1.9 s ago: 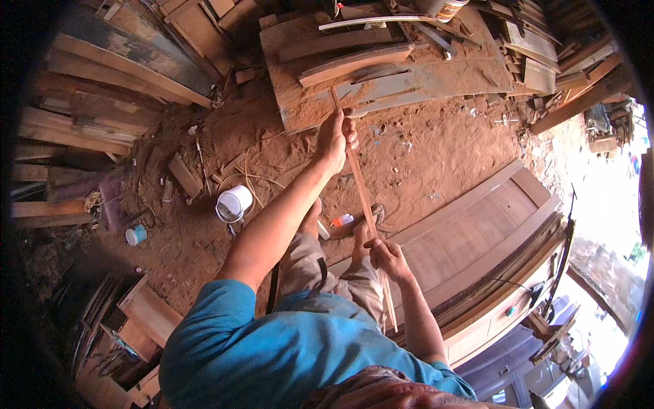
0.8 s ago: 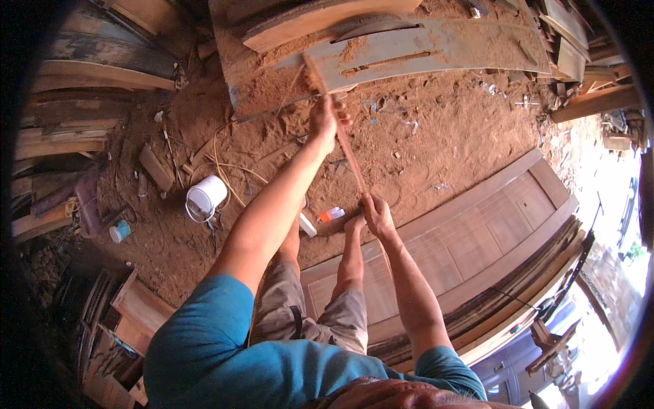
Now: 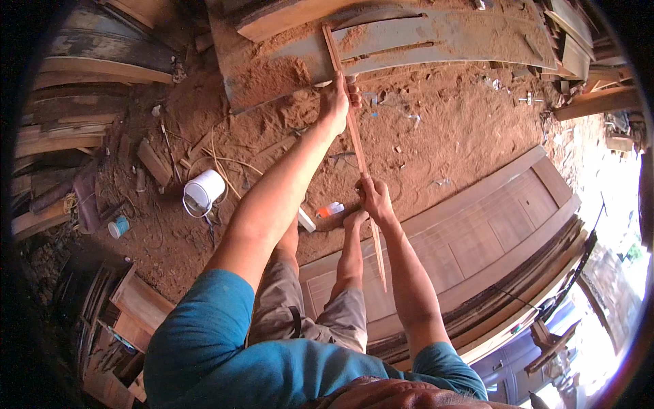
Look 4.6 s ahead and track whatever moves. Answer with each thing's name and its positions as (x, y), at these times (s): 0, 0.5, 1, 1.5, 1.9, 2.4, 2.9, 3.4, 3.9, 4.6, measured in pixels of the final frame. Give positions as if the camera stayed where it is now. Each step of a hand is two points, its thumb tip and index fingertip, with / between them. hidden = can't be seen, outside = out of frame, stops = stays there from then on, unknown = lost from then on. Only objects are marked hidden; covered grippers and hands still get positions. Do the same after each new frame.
long thin wooden strip: (359, 153) (364, 150) (374, 142) (369, 151) (363, 139) (368, 136) (371, 136) (373, 143) (360, 138) (366, 134)
left hand: (338, 75)/(354, 83) (348, 88)/(358, 98) (359, 83)/(368, 94) (346, 92)/(357, 101) (345, 72)/(353, 83) (349, 67)/(359, 79) (352, 66)/(361, 80) (358, 65)/(366, 81) (343, 80)/(352, 89) (354, 77)/(360, 86)
right hand: (365, 175)/(357, 190) (366, 164)/(361, 180) (377, 160)/(372, 176) (377, 172)/(370, 184) (368, 159)/(363, 170) (372, 155)/(367, 165) (376, 153)/(371, 164) (372, 154)/(367, 167) (365, 155)/(360, 167) (370, 144)/(364, 158)

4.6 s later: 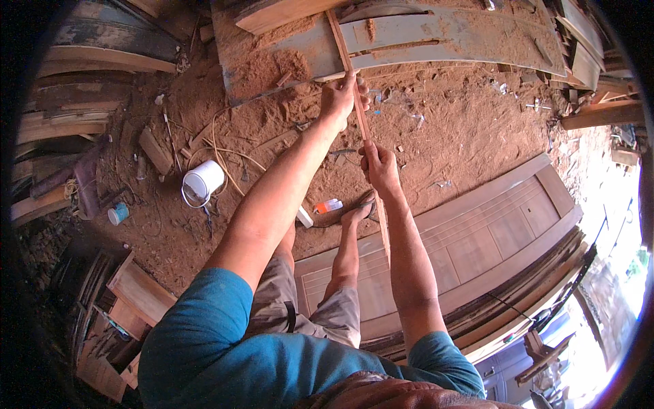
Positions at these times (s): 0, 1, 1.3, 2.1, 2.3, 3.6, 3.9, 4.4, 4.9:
long thin wooden strip: (365, 131) (364, 139) (359, 135) (465, 133) (583, 38) (416, 132) (364, 143) (348, 148) (366, 130)
left hand: (354, 71)/(360, 81) (349, 77)/(357, 87) (338, 78)/(348, 89) (340, 100)/(344, 103) (307, 82)/(304, 79) (310, 53)/(311, 40) (316, 63)/(310, 54) (320, 82)/(327, 91) (355, 85)/(352, 103)
right hand: (368, 142)/(361, 156) (366, 151)/(360, 163) (364, 156)/(360, 165) (487, 164)/(487, 161) (587, 38)/(595, 53) (419, 146)/(421, 156) (369, 156)/(362, 165) (363, 148)/(358, 152) (367, 139)/(360, 145)

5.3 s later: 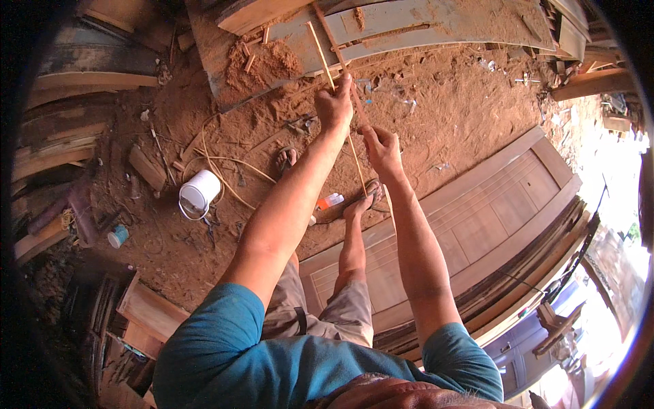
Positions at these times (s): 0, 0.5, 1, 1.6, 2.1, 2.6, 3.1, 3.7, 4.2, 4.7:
long thin wooden strip: (362, 115) (361, 116) (365, 121) (349, 124) (326, 134) (356, 111) (355, 104) (359, 104) (346, 120) (352, 102)
narrow wooden strip: (340, 105) (338, 103) (338, 103) (317, 94) (294, 110) (323, 93) (322, 93) (326, 92) (313, 98) (319, 95)
left hand: (347, 76)/(350, 92) (352, 71)/(345, 97) (356, 70)/(347, 90) (331, 66)/(330, 78) (305, 85)/(306, 92) (341, 67)/(334, 84) (340, 61)/(334, 75) (347, 59)/(335, 73) (331, 69)/(329, 82) (341, 72)/(335, 80)
right hand: (364, 127)/(359, 133) (363, 128)/(357, 135) (366, 127)/(365, 143) (348, 127)/(340, 134) (329, 141)/(326, 150) (357, 112)/(353, 122) (356, 106)/(356, 122) (360, 104)/(357, 117) (346, 128)/(346, 137) (350, 102)/(348, 118)

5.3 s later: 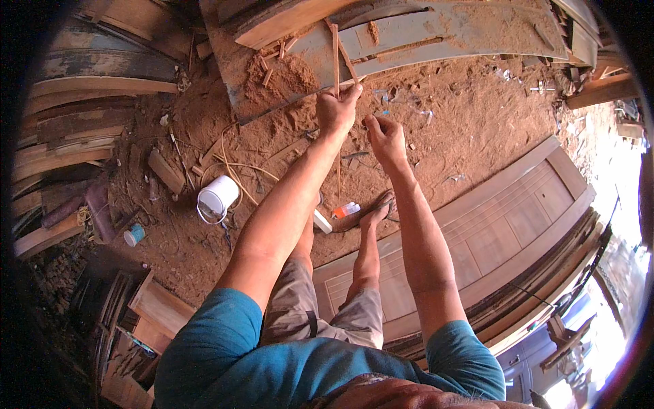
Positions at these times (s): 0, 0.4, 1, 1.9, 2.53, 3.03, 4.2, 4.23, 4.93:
long thin wooden strip: (369, 116) (373, 115) (374, 117) (362, 141) (363, 139) (371, 133) (376, 127) (376, 127) (369, 133)
left hand: (358, 88)/(352, 92) (363, 83)/(357, 87) (365, 83)/(359, 85) (342, 86)/(358, 88) (341, 82)/(356, 98) (359, 95)/(367, 100) (366, 85)/(373, 92) (366, 85)/(373, 92) (348, 86)/(359, 91)
right hand: (368, 117)/(369, 132) (373, 116)/(372, 130) (373, 115)/(370, 129) (361, 140)/(356, 144) (363, 133)/(355, 144) (378, 144)/(369, 154) (377, 135)/(372, 147) (377, 135)/(372, 147) (374, 146)/(371, 158)

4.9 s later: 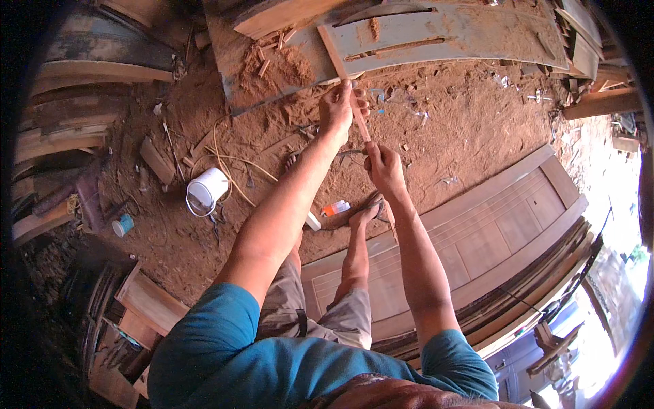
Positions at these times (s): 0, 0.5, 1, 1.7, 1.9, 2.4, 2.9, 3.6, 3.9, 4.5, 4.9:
long thin wooden strip: (364, 130) (368, 121) (370, 118) (358, 129) (353, 120) (362, 112) (371, 110) (376, 115) (368, 123) (543, 4) outside
left hand: (346, 81)/(356, 87) (358, 79)/(367, 88) (362, 79)/(370, 88) (346, 85)/(357, 94) (339, 74)/(350, 83) (353, 78)/(364, 91) (359, 74)/(370, 91) (364, 72)/(373, 86) (357, 79)/(370, 92) (254, 136)/(268, 136) (224, 154)/(237, 153)
right hand: (369, 144)/(365, 156) (369, 129)/(367, 142) (369, 129)/(367, 140) (360, 139)/(356, 150) (353, 128)/(349, 139) (363, 117)/(360, 132) (373, 115)/(370, 130) (371, 112)/(369, 125) (369, 132)/(368, 141) outside outside

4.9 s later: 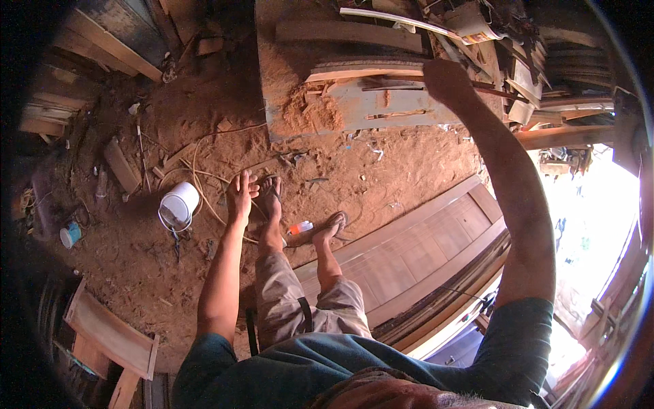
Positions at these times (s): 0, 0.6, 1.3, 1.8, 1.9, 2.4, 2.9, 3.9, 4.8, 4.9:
long thin wooden strip: (450, 84) (408, 169) (363, 150) (364, 149) (364, 149) (367, 149) stops
left hand: (244, 171)/(251, 172) (328, 145)/(327, 145) (362, 140)/(365, 118) (366, 145)/(364, 121) (366, 145)/(365, 121) (367, 142)/(369, 118) stops
right hand: (431, 76)/(434, 76) (407, 169)/(406, 175) (362, 155)/(355, 163) (363, 155)/(355, 164) (363, 154)/(356, 163) (364, 153)/(357, 161) (366, 152)/(360, 161) (367, 152)/(361, 161) stops

